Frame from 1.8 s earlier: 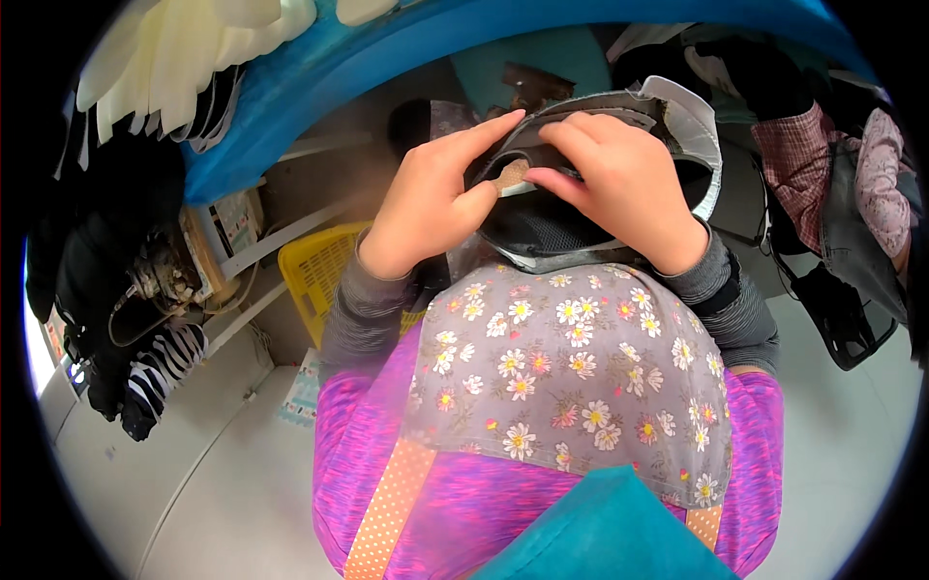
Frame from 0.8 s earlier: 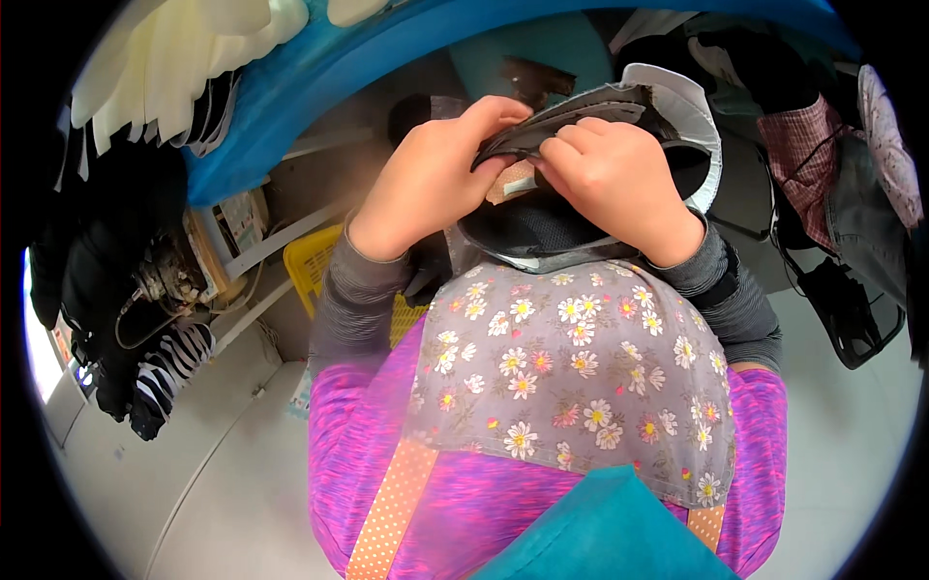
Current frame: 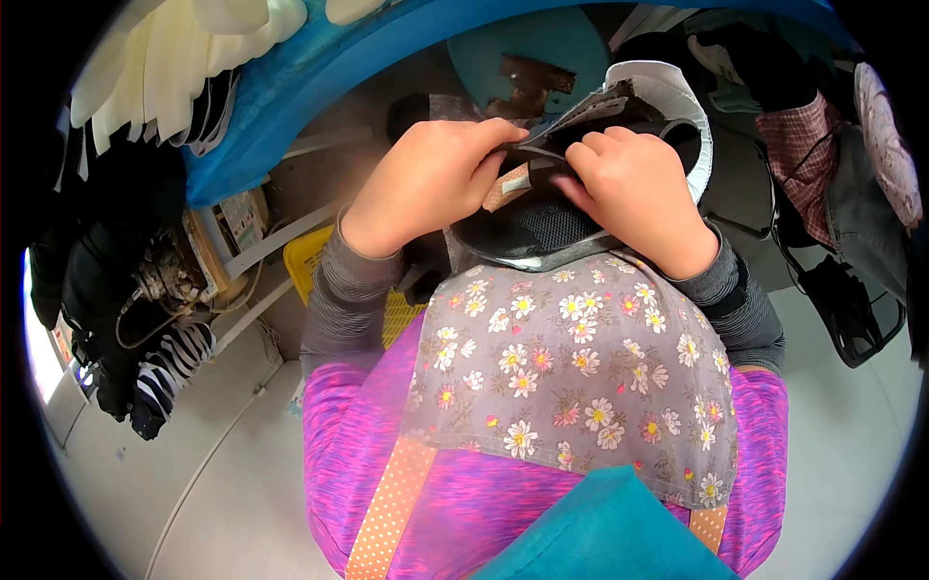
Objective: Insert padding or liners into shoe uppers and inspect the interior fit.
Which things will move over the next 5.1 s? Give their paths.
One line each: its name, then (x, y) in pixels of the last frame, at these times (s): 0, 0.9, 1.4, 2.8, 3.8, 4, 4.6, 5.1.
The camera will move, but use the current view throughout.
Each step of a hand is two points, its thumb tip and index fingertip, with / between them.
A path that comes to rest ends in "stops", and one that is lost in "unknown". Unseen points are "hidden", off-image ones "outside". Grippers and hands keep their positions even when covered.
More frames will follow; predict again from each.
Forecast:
black shoe upper with white trim: (581, 174) (575, 173) (570, 173) (562, 168) (580, 157) (568, 159) (565, 83) outside
left hand: (501, 154)/(523, 132) (493, 155)/(519, 132) (502, 153)/(516, 134) (534, 141)/(522, 124) (530, 136)/(531, 115) (541, 113)/(535, 99) (400, 8)/outside (445, 201)/(464, 161)
right hand: (567, 175)/(592, 173) (565, 170)/(568, 162) (559, 146)/(566, 139) (595, 138)/(607, 124) (603, 91)/(628, 88) (582, 101)/(613, 98) (842, 151)/(870, 105) (721, 31)/outside

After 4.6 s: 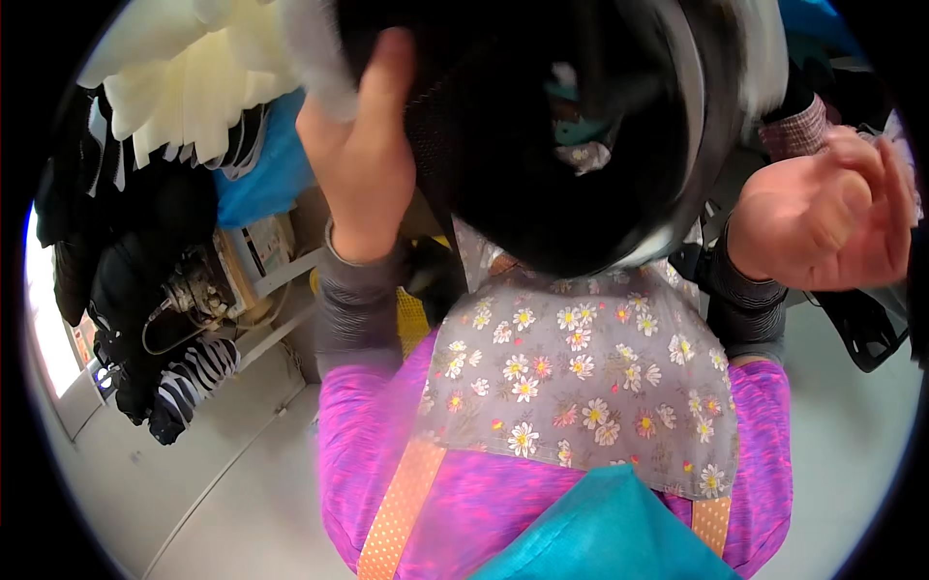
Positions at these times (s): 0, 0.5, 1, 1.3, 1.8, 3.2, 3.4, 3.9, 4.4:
black shoe upper with white trim: (552, 123) (476, 31) (454, 252) (470, 256) (477, 247) (488, 252) (490, 253) (488, 243) (481, 240)
left hand: (410, 67)/(385, 39) (454, 229)/(471, 196) (452, 214)/(452, 185) (477, 218)/(467, 210) (508, 216)/(486, 212) (499, 213)/(483, 217) (499, 208)/(481, 216) (491, 210)/(464, 217) (476, 204)/(455, 209)
right hand: (794, 143)/(823, 89) (684, 54)/outside (524, 193)/(495, 163) (524, 194)/(507, 173) (531, 190)/(509, 166) (538, 193)/(511, 180) (539, 198)/(511, 186) (522, 193)/(531, 177) (519, 183)/(520, 174)

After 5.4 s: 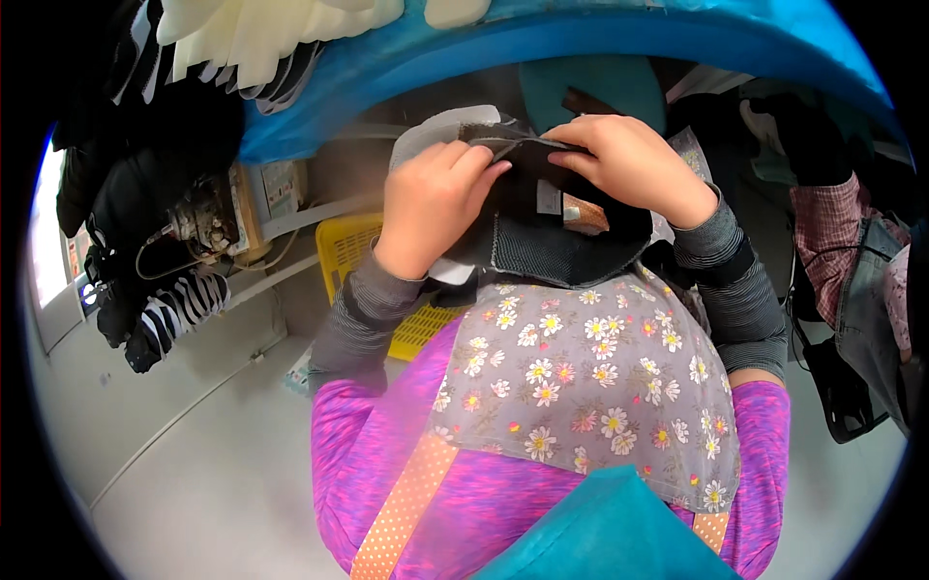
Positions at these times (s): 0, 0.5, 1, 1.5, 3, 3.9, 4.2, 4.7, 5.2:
black shoe upper with white trim: (523, 200) (539, 198) (531, 184) (527, 182) (526, 186) (528, 119) (506, 109) (475, 119) (495, 112)
left hand: (499, 168)/(484, 162) (514, 145)/(490, 138) (502, 145)/(478, 126) (477, 125)/(449, 123) (461, 126)/(448, 127) (552, 158)/(551, 76) (554, 173)/(550, 90) (428, 94)/(477, 53) (441, 92)/(489, 58)
right hand: (559, 157)/(556, 143) (570, 178)/(566, 158) (556, 134)/(575, 131) (567, 132)/(566, 121) (562, 157)/(571, 129) (576, 47)/(574, 7) (552, 74)/(553, 54) (509, 125)/(509, 80) (524, 92)/(537, 57)

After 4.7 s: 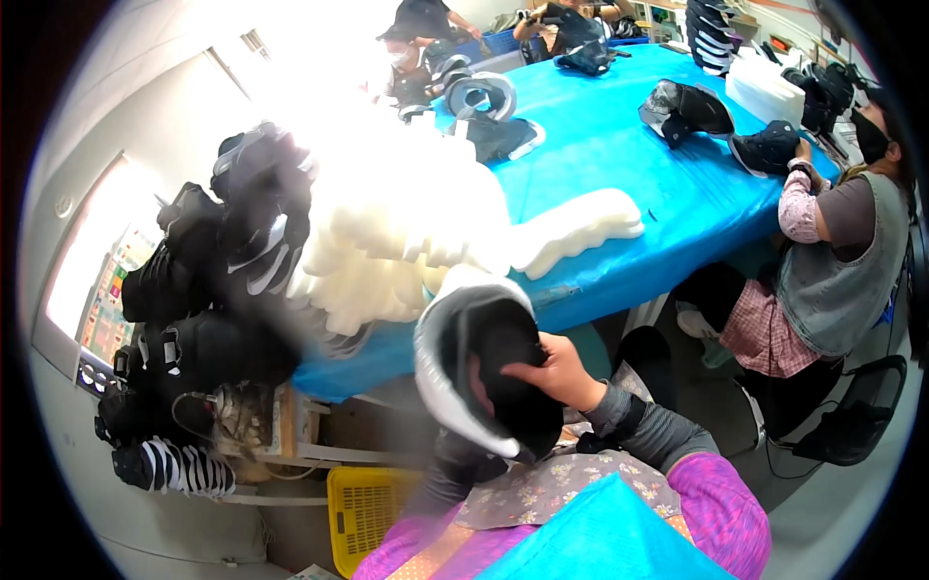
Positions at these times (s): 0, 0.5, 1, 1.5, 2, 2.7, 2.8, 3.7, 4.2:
black shoe upper with white trim: (491, 365) (498, 365) (495, 368) (510, 366) (495, 387) (454, 420) (463, 420) (648, 355) (622, 341)
left hand: (470, 352)/(489, 334) (474, 353)/(493, 337) (477, 359)/(493, 345) (485, 359)/(492, 345) (496, 355)/(487, 341) (469, 347)/(483, 336) (491, 347)/(500, 335) (583, 375)/(575, 390) (582, 385)/(565, 390)
right hand: (507, 365)/(505, 345) (512, 352)/(516, 334) (509, 367)/(509, 344) (517, 353)/(523, 321) (518, 365)/(518, 348) (517, 353)/(521, 339) (520, 344)/(525, 332) (598, 319)/(592, 313) (570, 332)/(577, 341)

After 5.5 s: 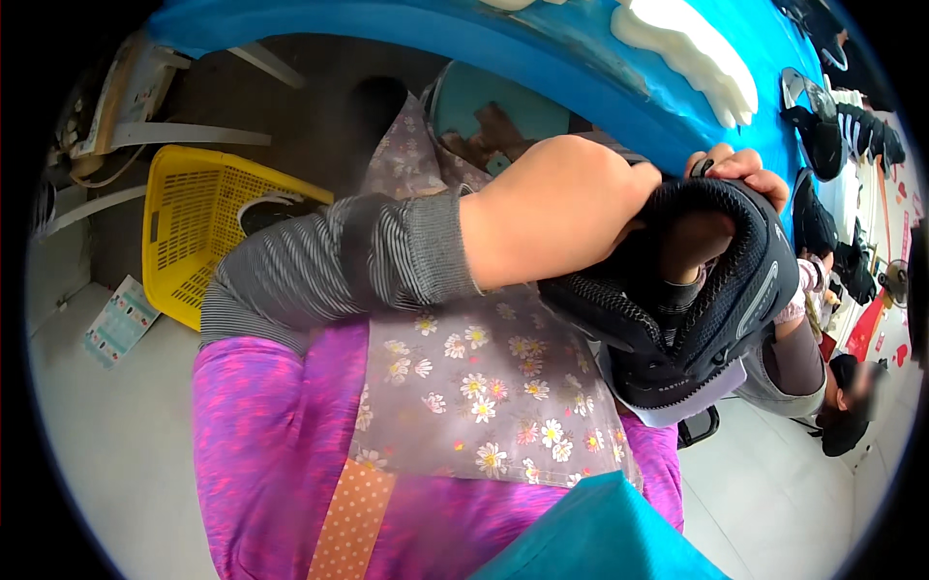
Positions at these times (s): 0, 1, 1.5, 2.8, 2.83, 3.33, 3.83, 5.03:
black shoe upper with white trim: (679, 290) (670, 312) (637, 282) (652, 288) (647, 289) (642, 248) (630, 245) (601, 233)
left hand: (618, 211)/(630, 184) (638, 227)/(602, 196) (588, 180)/(571, 166) (575, 216)/(580, 200) (577, 215)/(583, 196) (555, 203)/(576, 195) (566, 201)/(596, 192) (554, 192)/(560, 173)
right hand: (742, 212)/(753, 172) (692, 201)/(688, 171) (643, 227)/(646, 203) (630, 209)/(626, 192) (629, 205)/(625, 188) (622, 181)/(616, 167) (621, 171)/(616, 160) (632, 150)/(627, 116)

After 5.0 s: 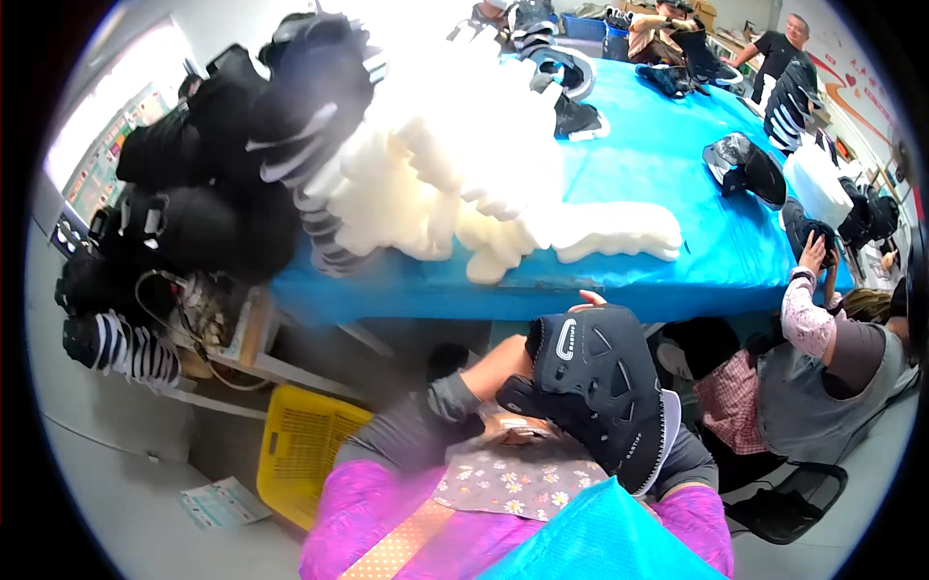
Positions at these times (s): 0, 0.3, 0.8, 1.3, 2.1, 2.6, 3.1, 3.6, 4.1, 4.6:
black shoe upper with white trim: (595, 389) (626, 393) (630, 398) (632, 397) (618, 397) (626, 400) (607, 399) (607, 403) (607, 395) (619, 390)
left hand: (557, 377)/(560, 365) (574, 386)/(553, 378) (574, 397)/(554, 392) (579, 402)/(569, 391) (569, 400)/(569, 387) (573, 418)/(596, 372) (561, 392)/(573, 365) (553, 384)/(567, 369) (554, 392)/(571, 373) (560, 400)/(545, 415)
right hand: (582, 329)/(574, 310) (616, 320)/(601, 304) (604, 324)/(604, 308) (603, 349)/(614, 293) (597, 372)/(602, 332) (600, 384)/(606, 349) (593, 387)/(597, 357) (585, 375)/(588, 351) (589, 377)/(588, 358) (565, 377)/(564, 366)

